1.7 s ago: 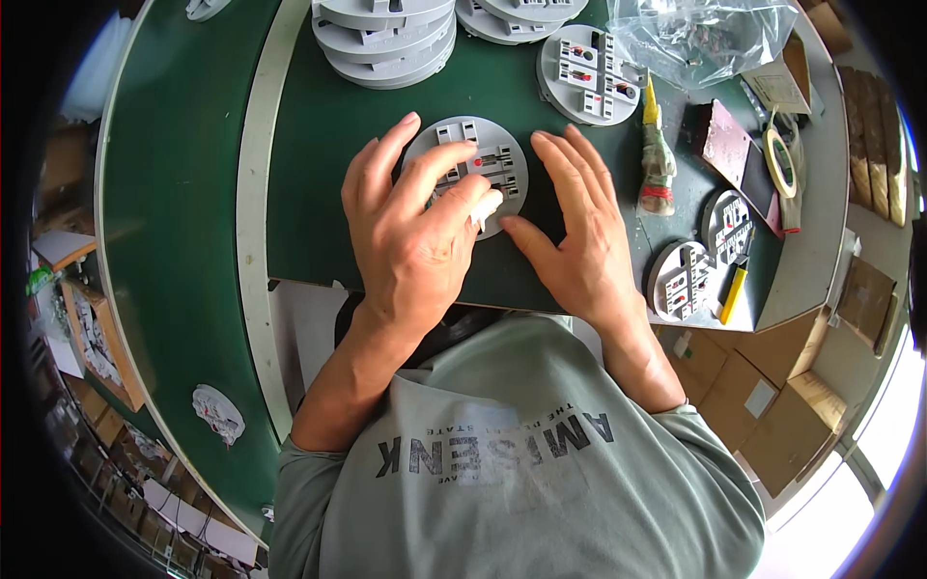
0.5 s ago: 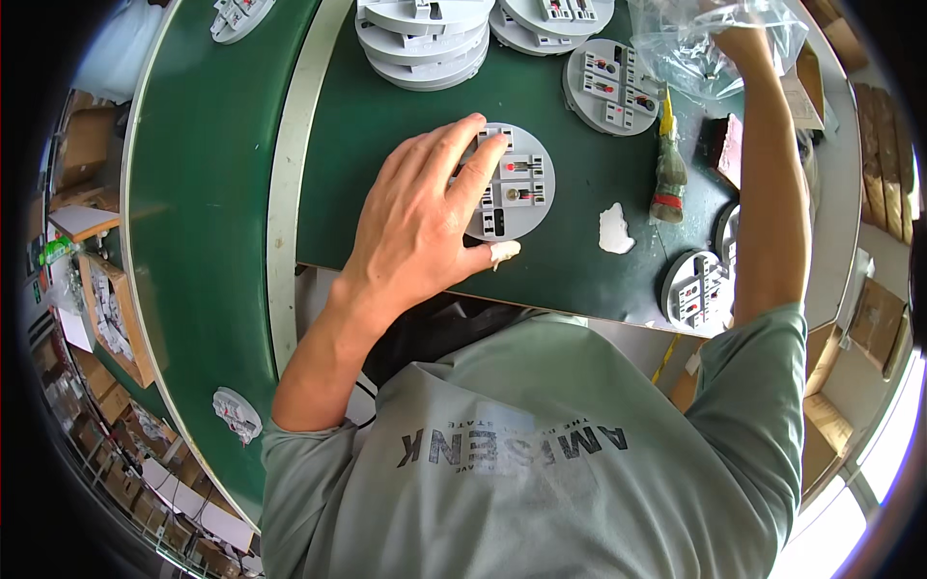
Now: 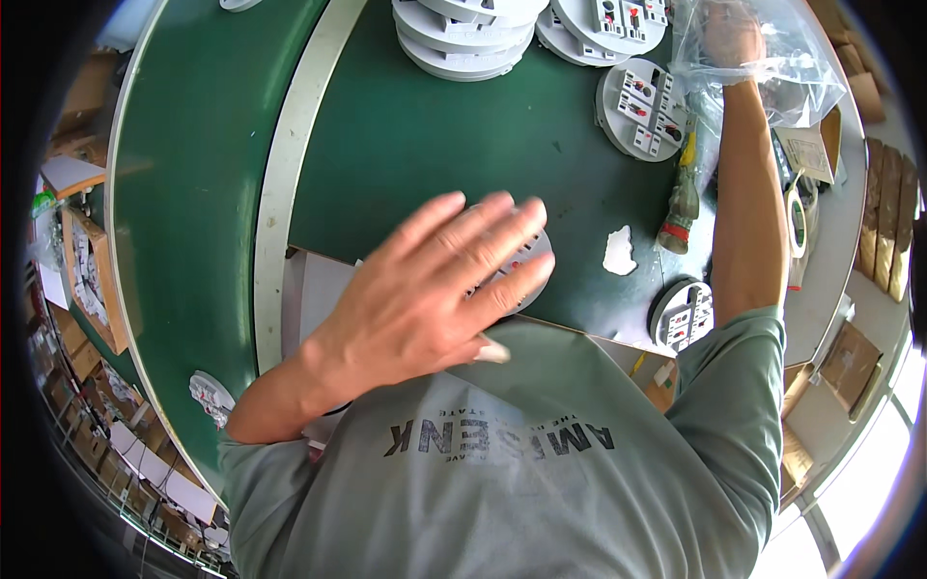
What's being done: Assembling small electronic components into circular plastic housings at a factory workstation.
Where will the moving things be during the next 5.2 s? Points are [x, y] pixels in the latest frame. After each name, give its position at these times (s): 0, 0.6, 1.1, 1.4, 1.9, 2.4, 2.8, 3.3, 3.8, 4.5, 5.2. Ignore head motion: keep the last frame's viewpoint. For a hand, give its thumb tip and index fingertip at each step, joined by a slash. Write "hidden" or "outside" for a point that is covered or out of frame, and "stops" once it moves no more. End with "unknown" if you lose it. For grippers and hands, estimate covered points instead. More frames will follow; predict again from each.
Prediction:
round gray plastic housing: [492, 261] [447, 176] [452, 198] [455, 201] [450, 206] [452, 213] [454, 210] [169, 199] [153, 260] stops
round gray plastic housing: [221, 75] [221, 75] [221, 75] [221, 75] [221, 75] [221, 75] [221, 75] [221, 75] [221, 75] [481, 171] [498, 188]
left hand: [514, 308]/[527, 232] [405, 150]/[432, 126] [416, 128]/[456, 153] [418, 135]/[446, 150] [414, 140]/[450, 162] [416, 156]/[457, 164] [429, 147]/[466, 147] [193, 212]/[159, 175] [190, 84]/[172, 73] [405, 162]/[402, 143] [447, 188]/[436, 169]
right hand: [704, 10]/[714, 11] [714, 6]/[718, 1] [722, 4]/[737, 6] [729, 0]/[736, 1] [735, 5]/outside [743, 6]/[745, 1] [743, 7]/[746, 2] [744, 18]/[750, 11] [749, 17]/[754, 10] [559, 207]/[573, 183] [517, 221]/[514, 195]

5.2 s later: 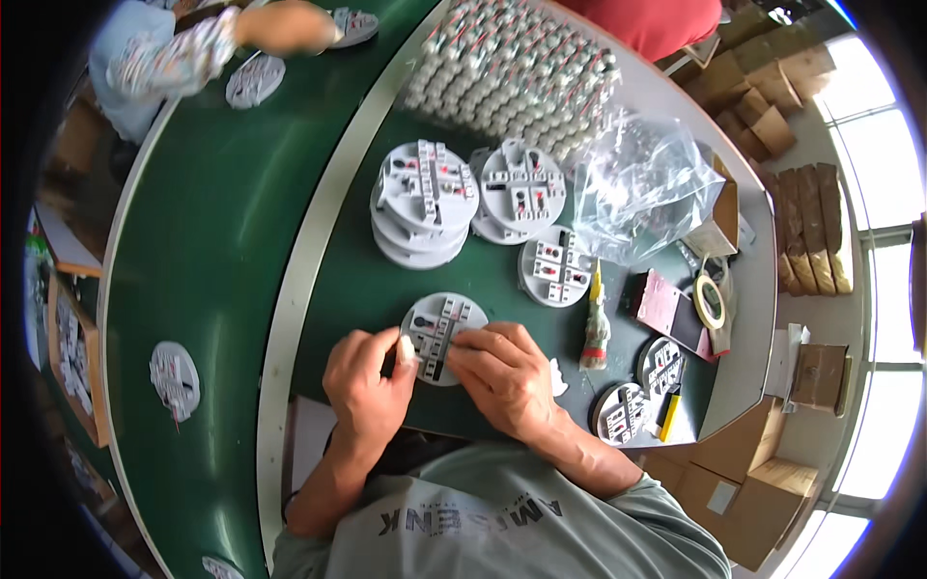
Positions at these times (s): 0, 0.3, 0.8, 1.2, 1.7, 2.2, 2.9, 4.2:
round gray plastic housing: [445, 339] [448, 331] [448, 331] [459, 334] [459, 338] [460, 334] [454, 333] [441, 318]
taped tool with yellow tip: [595, 323] [595, 323] [595, 323] [595, 323] [595, 323] [595, 323] [595, 323] [510, 338]
small motor with red and black wires: hidden hidden hidden [486, 337] [442, 354] [443, 351] [431, 330] [431, 330]
left hand: [405, 341]/[397, 327] [394, 345]/[390, 333] [381, 354]/[385, 346] [430, 379]/[414, 288] [427, 370]/[414, 287] [432, 371]/[421, 291] [437, 381]/[417, 291] [420, 360]/[408, 276]
right hand: [462, 362]/[457, 344] [588, 112]/[595, 101] [565, 64]/[580, 60] [477, 352]/[476, 322] [448, 365]/[448, 358] [447, 365]/[443, 360] [589, 326]/[619, 290] [452, 339]/[480, 319]

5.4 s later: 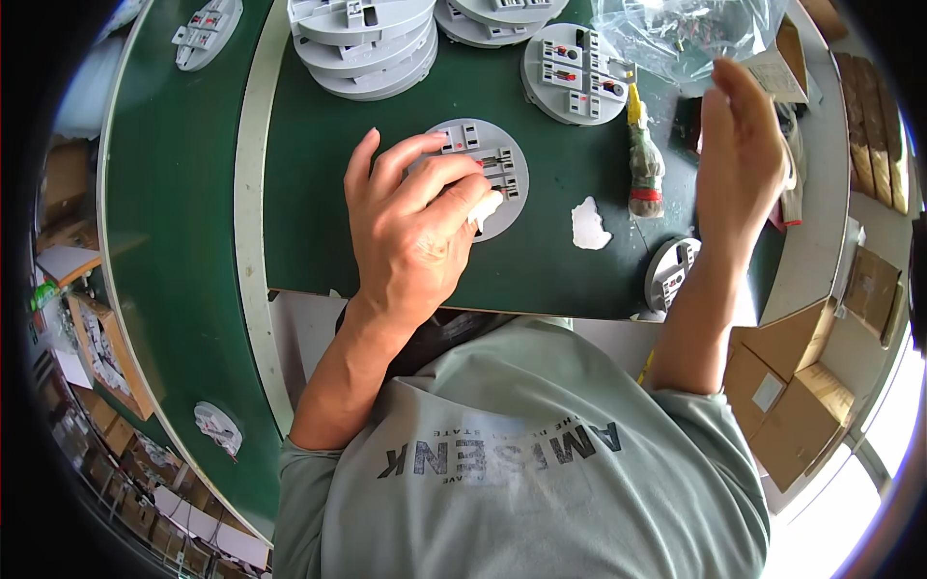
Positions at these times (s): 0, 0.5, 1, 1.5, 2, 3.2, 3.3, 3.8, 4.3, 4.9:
round gray plastic housing: [468, 179] [468, 179] [441, 260] [402, 200] [402, 211] [385, 222] [386, 223] [384, 228] [341, 172] [129, 109]
round gray plastic housing: [207, 32] [207, 32] [207, 32] [207, 32] [207, 32] [207, 32] [207, 32] [207, 32] [207, 32] [167, 177]
left hand: [470, 204]/[478, 196] [461, 249]/[411, 160] [426, 307]/[433, 237] [353, 164]/[379, 205] [357, 160]/[387, 206] [349, 178]/[384, 205] [348, 179]/[382, 205] [359, 190]/[385, 206] [339, 163]/[353, 174] [153, 169]/[145, 163]
right hand: [719, 94]/[718, 66] outside outside outside outside outside outside outside outside outside

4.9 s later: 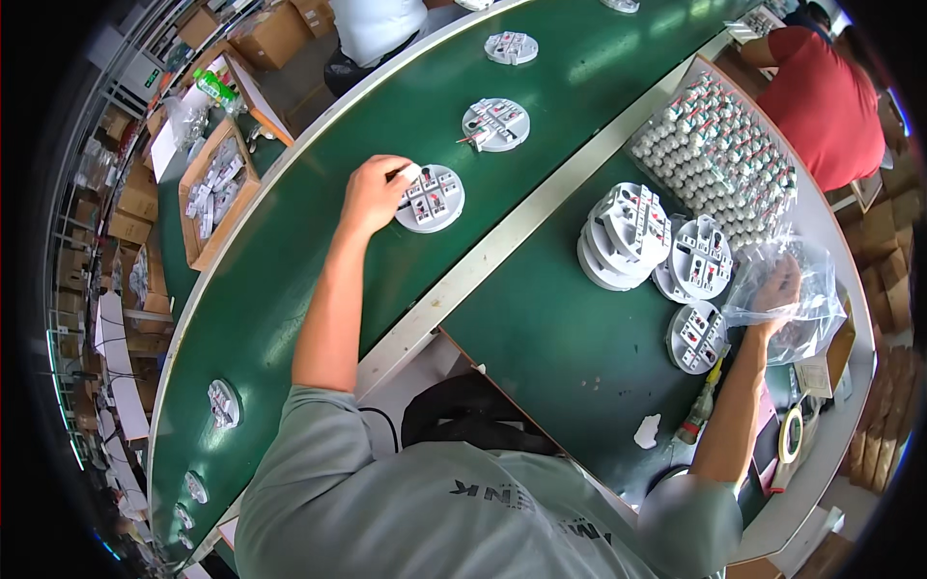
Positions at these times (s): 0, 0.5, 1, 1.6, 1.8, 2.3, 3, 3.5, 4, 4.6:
round gray plastic housing: [429, 197] [573, 331] [596, 353] [607, 349] [607, 349] [607, 349] [611, 366] stops
small motor with red and black wires: hidden hidden hidden hidden hidden [660, 377] [575, 384] [575, 379] [590, 375] [590, 375]
left hand: [409, 172]/[403, 159] [521, 295]/[527, 284] [557, 329]/[556, 318] [557, 388]/[561, 318] [555, 404]/[570, 323] [557, 402]/[580, 324] [572, 392]/[607, 316] [570, 385]/[607, 319] stops
right hand: [784, 260]/[787, 256] [752, 367]/[759, 357] [587, 382]/[593, 370] [720, 281]/[738, 250] [750, 173]/[767, 159] [669, 371]/[691, 333] [604, 389]/[606, 362] [595, 381]/[597, 358] [693, 400]/[723, 374] [651, 407]/[690, 383]

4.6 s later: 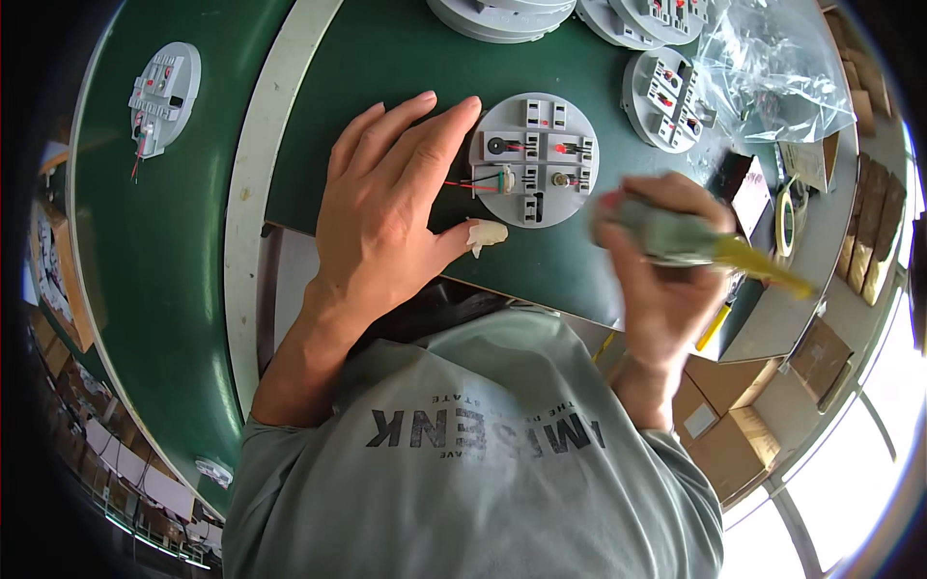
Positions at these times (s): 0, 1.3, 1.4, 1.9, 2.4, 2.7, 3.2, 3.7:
round gray plastic housing: [533, 161] [533, 161] [533, 161] [523, 127] [564, 106] [588, 121] [597, 197] [526, 104]
taped tool with yellow tip: [688, 242] [722, 198] [726, 215] [712, 190] stops
left hand: [468, 211]/[474, 101] [512, 184]/[526, 86] [537, 182]/[559, 103] [570, 144]/[586, 132] [607, 149]/[598, 141] [616, 180]/[621, 146] [631, 215]/[663, 194] [549, 36]/[526, 47]
right hand: [599, 235]/[656, 190] [655, 192]/[677, 168] [687, 207]/[701, 188] [573, 186]/[628, 98] [553, 166]/[630, 78] [567, 171]/[655, 94] [647, 266]/[665, 150] [770, 62]/[769, 56]

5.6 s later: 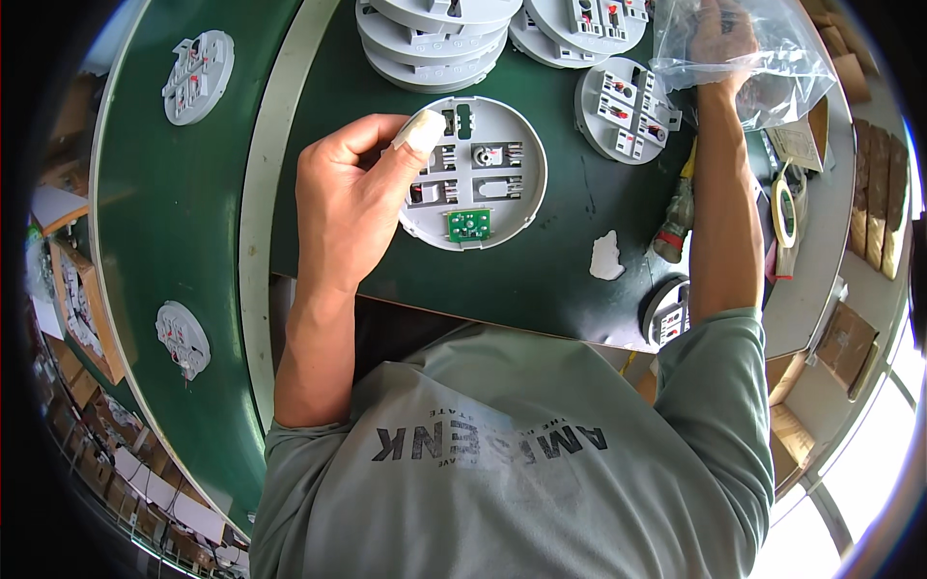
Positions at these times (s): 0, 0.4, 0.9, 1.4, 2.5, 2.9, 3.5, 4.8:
round gray plastic housing: [469, 174] [468, 182] [466, 184] [196, 420] stops
round gray plastic housing: [198, 77] [198, 77] [198, 77] [198, 77] [419, 186] [434, 192] [440, 192] [477, 169]
left hand: [435, 123]/[429, 138] [434, 128]/[427, 141] [431, 141]/[427, 147] [231, 16]/outside [347, 184]/[335, 189] [375, 188]/[359, 206] [391, 209]/[363, 219] [451, 228]/[417, 114]
right hand: [711, 1]/[712, 3] [708, 2]/[705, 5] outside [698, 1]/[700, 3] [620, 194]/[626, 175] [462, 206]/[462, 197] outside [504, 204]/[486, 162]

